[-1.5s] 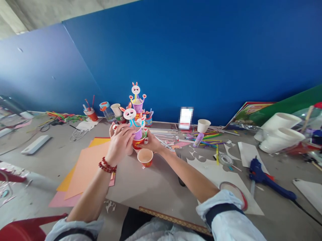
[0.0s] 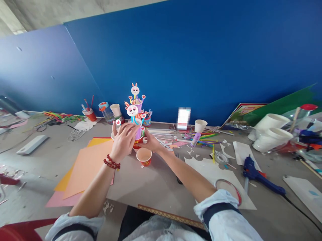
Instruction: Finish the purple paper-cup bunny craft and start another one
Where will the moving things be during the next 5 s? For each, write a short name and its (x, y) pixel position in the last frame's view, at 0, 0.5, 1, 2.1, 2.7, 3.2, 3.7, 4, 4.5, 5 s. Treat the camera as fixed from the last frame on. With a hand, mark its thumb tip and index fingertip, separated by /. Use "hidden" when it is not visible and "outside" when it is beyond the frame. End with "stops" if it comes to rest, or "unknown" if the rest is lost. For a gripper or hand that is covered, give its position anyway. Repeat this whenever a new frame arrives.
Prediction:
purple cup bunny with blue arms: (138, 131) (138, 130) (138, 130) (134, 131) (131, 131) stops
stack of white paper cups: (123, 148) (123, 148) (123, 148) (123, 148) (123, 148) (123, 148) (118, 143) stops
plain red paper cup: (144, 157) (144, 157) (144, 157) (144, 157) (144, 157) (144, 157) (144, 157) (144, 157) (144, 157) (159, 175)

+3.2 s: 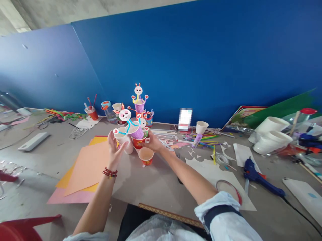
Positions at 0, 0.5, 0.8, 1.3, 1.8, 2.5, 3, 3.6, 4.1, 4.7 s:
plain red paper cup: (146, 157) (146, 157) (146, 157) (146, 157) (162, 175) (169, 176) (167, 164) (171, 165) stops
light blue straw: hidden hidden hidden hidden hidden hidden hidden (176, 171) (178, 176) (183, 177)
black-handled scissors: (181, 180) (181, 180) (181, 180) (181, 180) (181, 180) (186, 174) stops

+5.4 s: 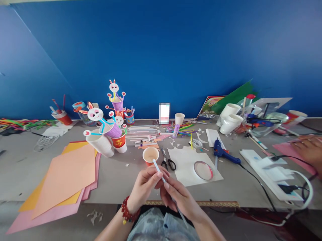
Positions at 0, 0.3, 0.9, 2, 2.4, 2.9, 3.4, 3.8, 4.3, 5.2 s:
light blue straw: (167, 184) (163, 178) (161, 175) (160, 176) (159, 184) (163, 185) (168, 170) (166, 162) (161, 168) (144, 174)
left hand: (161, 171)/(168, 177) (160, 169)/(168, 174) (158, 164)/(162, 173) (159, 169)/(162, 170) (157, 172)/(162, 174) (149, 166)/(140, 152) (149, 157)/(147, 145) (154, 158)/(155, 146) (162, 158)/(165, 160) (149, 156)/(149, 161)
right hand: (164, 183)/(157, 189) (164, 182)/(159, 190) (161, 181)/(159, 190) (160, 180)/(154, 182) (157, 184)/(154, 192) (161, 184)/(156, 185) (166, 169)/(160, 168) (163, 161)/(160, 164) (158, 169)/(157, 175) (185, 133)/(185, 130)

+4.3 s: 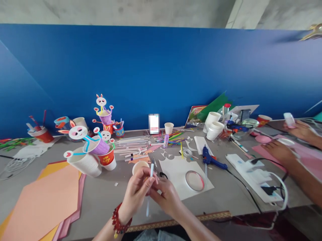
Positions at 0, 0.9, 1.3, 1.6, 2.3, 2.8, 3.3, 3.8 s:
light blue straw: (150, 186) (133, 196) (134, 195) (134, 195) (129, 196) (138, 180) (136, 180) (129, 180)
purple fringed straw: hidden hidden hidden (172, 129) (172, 128) (147, 164) (146, 166) (139, 167)
left hand: (151, 175)/(154, 177) (137, 174)/(138, 179) (138, 174)/(139, 179) (138, 175)/(139, 179) (132, 174)/(134, 177) (144, 161)/(144, 159) (142, 162)/(142, 163) (131, 159)/(129, 164)
right hand: (147, 188)/(147, 193) (175, 142)/(175, 139) (175, 140)/(175, 137) (175, 134)/(174, 135) (175, 136)/(174, 137) (156, 174)/(155, 172) (156, 179)/(156, 181) (158, 183)/(158, 188)

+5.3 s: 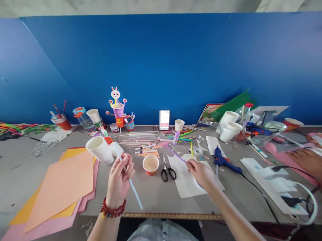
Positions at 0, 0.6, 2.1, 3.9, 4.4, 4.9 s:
red cup bunny with green arms: (108, 140) (108, 140) hidden (103, 159) (115, 143) (115, 142)
stack of white paper cups: (100, 150) (100, 150) (81, 154) (86, 159) stops
single white paper cup: (116, 149) (116, 149) (116, 149) (123, 153) hidden hidden
light blue straw: (128, 177) (126, 184) (135, 178) stops
purple fringed straw: (182, 159) (170, 152) hidden hidden hidden hidden
left hand: (127, 156)/(129, 159) (128, 164)/(129, 156) (92, 159)/(83, 155) (114, 160)/(97, 154) (123, 148)/(115, 142) (122, 146)/(116, 143)
right hand: (188, 163)/(188, 167) (172, 156)/(171, 157) unknown

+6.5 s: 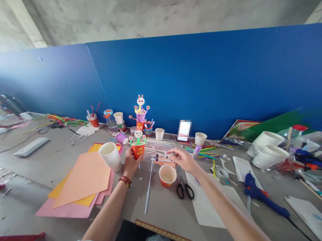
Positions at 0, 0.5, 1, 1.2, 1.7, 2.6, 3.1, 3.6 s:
purple cup bunny with blue arms: (121, 138) (121, 138) (130, 132) (149, 132) (165, 139) (157, 149) (161, 145) (160, 136)
red cup bunny with green arms: (138, 149) (137, 161) (135, 161) (130, 159) (136, 152) (104, 148) (101, 142) hidden
left hand: (143, 153)/(136, 148) (141, 170)/(129, 159) (139, 171)/(127, 158) (136, 166)/(123, 155) (143, 159)/(134, 150) (118, 159)/(109, 139) (121, 152)/(97, 140) unknown

